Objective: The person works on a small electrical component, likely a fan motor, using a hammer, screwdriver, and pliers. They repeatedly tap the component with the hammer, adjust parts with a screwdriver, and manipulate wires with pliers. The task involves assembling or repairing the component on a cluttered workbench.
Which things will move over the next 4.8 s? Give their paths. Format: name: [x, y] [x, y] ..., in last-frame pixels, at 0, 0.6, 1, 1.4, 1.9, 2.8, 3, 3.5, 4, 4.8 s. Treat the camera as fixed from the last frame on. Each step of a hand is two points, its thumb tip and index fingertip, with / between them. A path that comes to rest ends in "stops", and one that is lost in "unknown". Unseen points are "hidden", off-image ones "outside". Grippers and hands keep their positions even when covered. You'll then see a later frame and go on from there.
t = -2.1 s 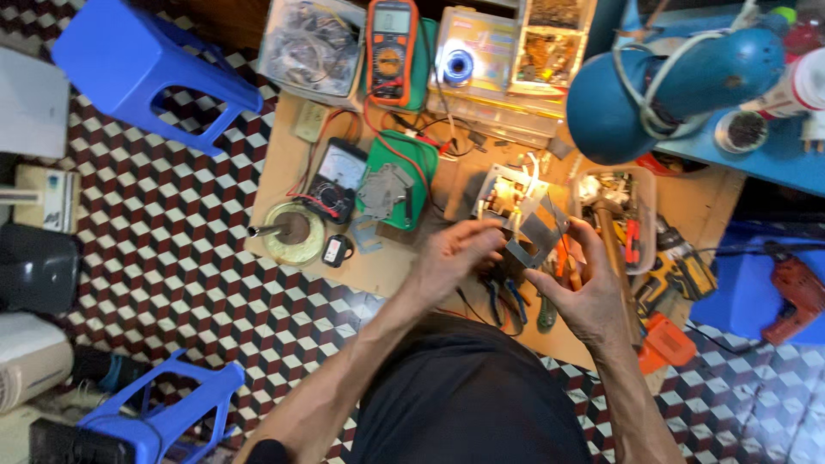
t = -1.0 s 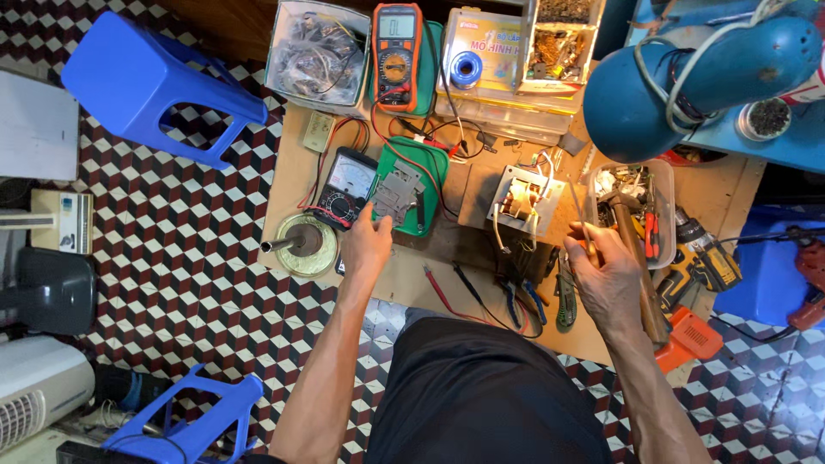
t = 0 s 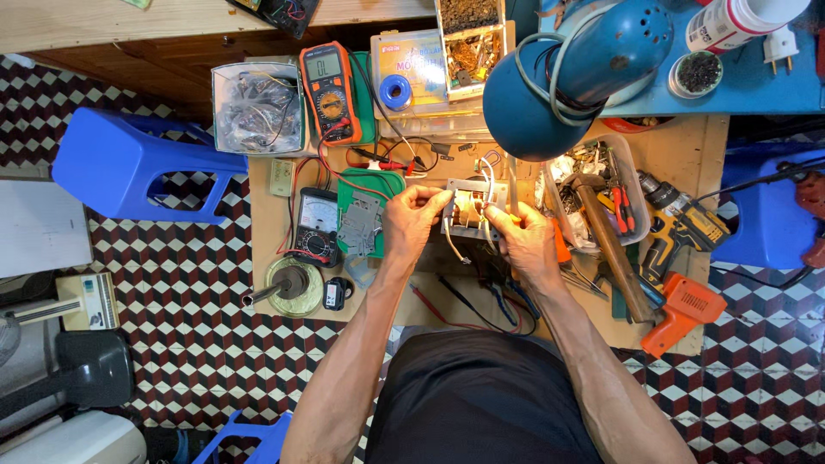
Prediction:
small transformer with white wires: [472, 209] [471, 211] [472, 214] [472, 213] [463, 216] [457, 218] [457, 218] [451, 217] [462, 212] [459, 216]
steel knife: [513, 191] [537, 201] [532, 198] [532, 197] [508, 194] [517, 248] [518, 214] [488, 187] [538, 194] [546, 198]
E-shaped steel lamination: [498, 210] [510, 214] [507, 215] [508, 214] [502, 217] [493, 220] [493, 220] [493, 220] [503, 209] [515, 210]
E-shaped steel lamination: hidden hidden hidden hidden hidden hidden hidden hidden [446, 205] [402, 237]
left hand: [446, 195]/[443, 194] [447, 197]/[442, 193] [454, 186]/[444, 175] [449, 193]/[448, 175] [446, 235]/[444, 202] [473, 245]/[432, 210] [470, 243]/[432, 209] [461, 244]/[425, 210] [436, 204]/[434, 199] [384, 243]/[389, 233]
right hand: [490, 211]/[490, 222] [520, 224]/[524, 234] [517, 224]/[523, 222] [511, 221]/[511, 215] [486, 219]/[488, 223] [528, 274]/[527, 272] [531, 243]/[530, 244] [503, 212]/[504, 209] [495, 218]/[543, 209] [523, 217]/[534, 219]

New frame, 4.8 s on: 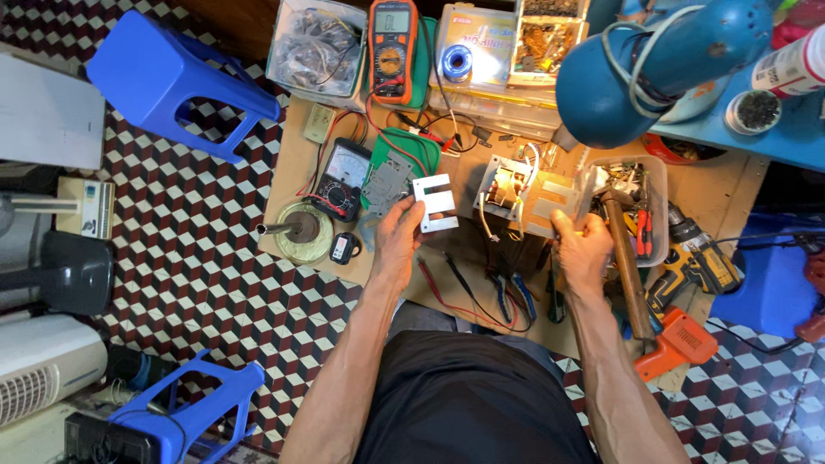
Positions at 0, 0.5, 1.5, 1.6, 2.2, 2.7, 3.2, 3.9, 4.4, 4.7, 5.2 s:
steel knife: [585, 200] [418, 206] [583, 237] [578, 209] [561, 175] [566, 179] [617, 209] [573, 192] [566, 179] [566, 181] [561, 191]
E-shaped steel lamination: [550, 205] [425, 219] hidden hidden hidden hidden hidden hidden hidden hidden hidden
E-shaped steel lamination: [436, 204] [422, 214] hidden hidden hidden hidden hidden hidden hidden hidden hidden
E-shaped steel lamination: hidden hidden hidden hidden hidden [535, 195] [556, 204] [403, 182] hidden hidden hidden
left hand: [418, 204]/[423, 198] [412, 214]/[420, 209] [439, 182]/[440, 168] [471, 182]/[473, 175] [492, 181]/[486, 176] [495, 185]/[501, 148] [465, 174]/[466, 168] [393, 179]/[379, 166] [494, 174]/[492, 170] [497, 175]/[495, 173] [461, 199]/[466, 193]
right hand: [558, 213]/[566, 218] [430, 224]/[438, 218] [552, 246]/[542, 256] [551, 216]/[546, 220] [541, 192]/[534, 197] [538, 196]/[535, 210] [580, 223]/[574, 230] [544, 202]/[540, 206] [536, 192]/[534, 202] [540, 193]/[538, 206] [525, 215]/[528, 219]

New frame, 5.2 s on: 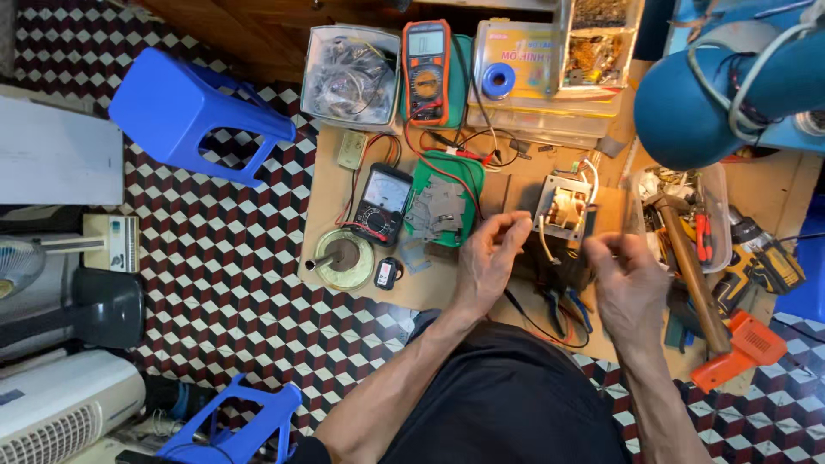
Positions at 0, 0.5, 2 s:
steel knife: [627, 219] [488, 281] hidden
left hand: [518, 229]/[519, 220] [429, 218]/[425, 214] [233, 294]/[276, 267]
right hand: [589, 244]/[589, 247] [497, 302]/[503, 296] [281, 284]/[302, 283]

